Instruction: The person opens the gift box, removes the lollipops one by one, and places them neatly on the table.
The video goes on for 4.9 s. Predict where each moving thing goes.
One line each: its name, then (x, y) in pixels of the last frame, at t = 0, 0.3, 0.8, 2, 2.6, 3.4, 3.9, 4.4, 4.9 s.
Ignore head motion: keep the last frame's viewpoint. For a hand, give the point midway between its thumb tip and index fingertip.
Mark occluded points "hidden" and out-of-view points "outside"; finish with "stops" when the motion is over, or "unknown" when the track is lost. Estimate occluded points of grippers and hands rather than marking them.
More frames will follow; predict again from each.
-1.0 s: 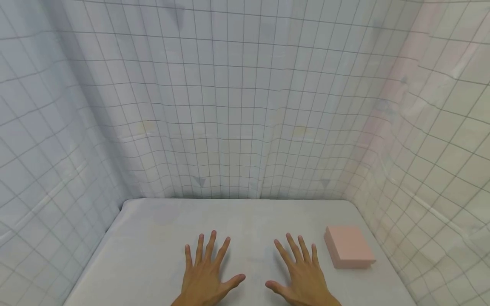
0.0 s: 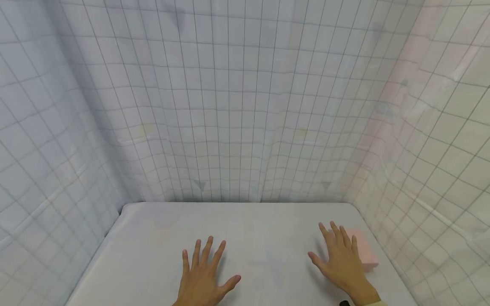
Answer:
pink box lid: (358, 248) (358, 248) (351, 246) (304, 251) (281, 259) (255, 269) stops
pink gift box base: (360, 258) (355, 256) (348, 253) (302, 257) (279, 266) (254, 276) stops
left hand: (225, 259) (224, 260) (229, 260) (252, 260) (256, 260) (243, 272) (238, 275) (238, 274) (237, 270)
right hand: (306, 239) (321, 240) (329, 242) (289, 253) (268, 263) (242, 280) (242, 282) (255, 272) (258, 271)

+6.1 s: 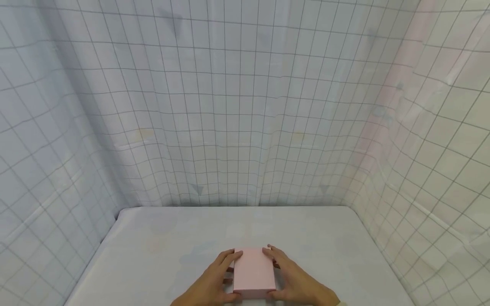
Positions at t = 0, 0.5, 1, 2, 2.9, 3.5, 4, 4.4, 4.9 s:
pink box lid: (254, 269) (254, 264) (254, 259) (240, 255) (221, 248) (211, 247) (206, 246) (200, 249) (197, 254)
left hand: (236, 272) (237, 268) (236, 262) (223, 251) (199, 243) (189, 242) (182, 240) (181, 245) (178, 263)
right hand: (255, 270) (256, 263) (258, 259) (244, 248) (228, 245) (221, 249) (215, 252) (207, 263) (200, 274)

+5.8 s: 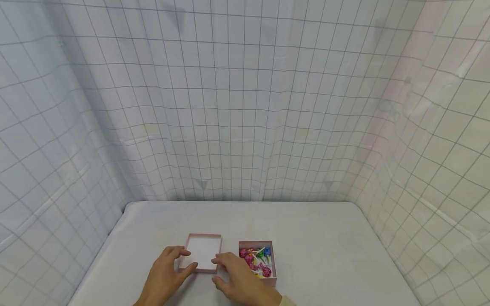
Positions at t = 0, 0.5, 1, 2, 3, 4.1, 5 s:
red lollipop: hidden hidden (242, 267) (242, 267) (243, 270) (246, 259) (263, 246)
left hand: (187, 260) (204, 258) (229, 256) (239, 260) stops
right hand: (203, 271) (215, 263) (234, 256) (234, 266) (236, 270) (238, 259) (251, 248)

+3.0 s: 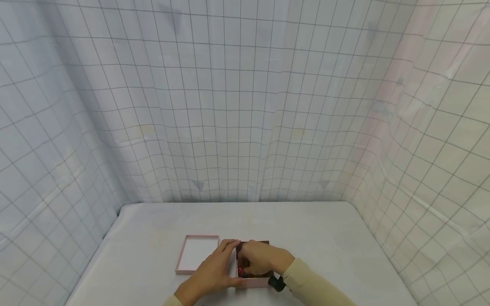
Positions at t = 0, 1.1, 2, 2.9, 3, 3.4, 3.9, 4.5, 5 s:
red lollipop: (241, 271) (244, 260) (261, 246) (283, 231) (284, 231) (285, 234) (280, 237) (275, 239) (276, 239)
right hand: (234, 271) (236, 260) (249, 248) (272, 232) (273, 232) (275, 234) (271, 237) (266, 238) (265, 237)

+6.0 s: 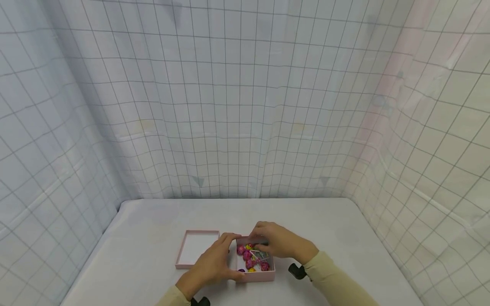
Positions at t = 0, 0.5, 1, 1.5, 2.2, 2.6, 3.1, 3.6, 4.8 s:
pink lollipop: (240, 250) (240, 250) (240, 250) (240, 252) (241, 254) (242, 254) (242, 262) (243, 263) (253, 250)
right hand: (244, 245) (235, 251) (234, 254) (233, 257) (234, 257) (233, 259) (233, 261) (235, 260) (246, 248)

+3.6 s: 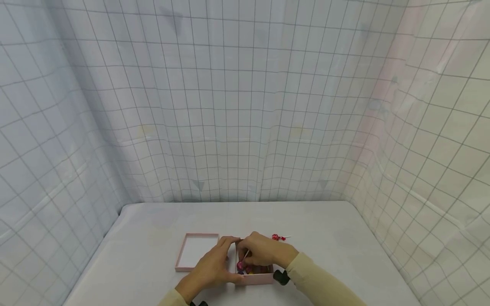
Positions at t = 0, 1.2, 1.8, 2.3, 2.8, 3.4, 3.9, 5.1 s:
pink lollipop: (242, 265) (252, 252) (262, 244) (268, 241) (273, 237) (276, 239) (279, 241) (277, 247)
right hand: (234, 262) (245, 250) (250, 243) (257, 243) (262, 238) (268, 238) (270, 242) (269, 246)

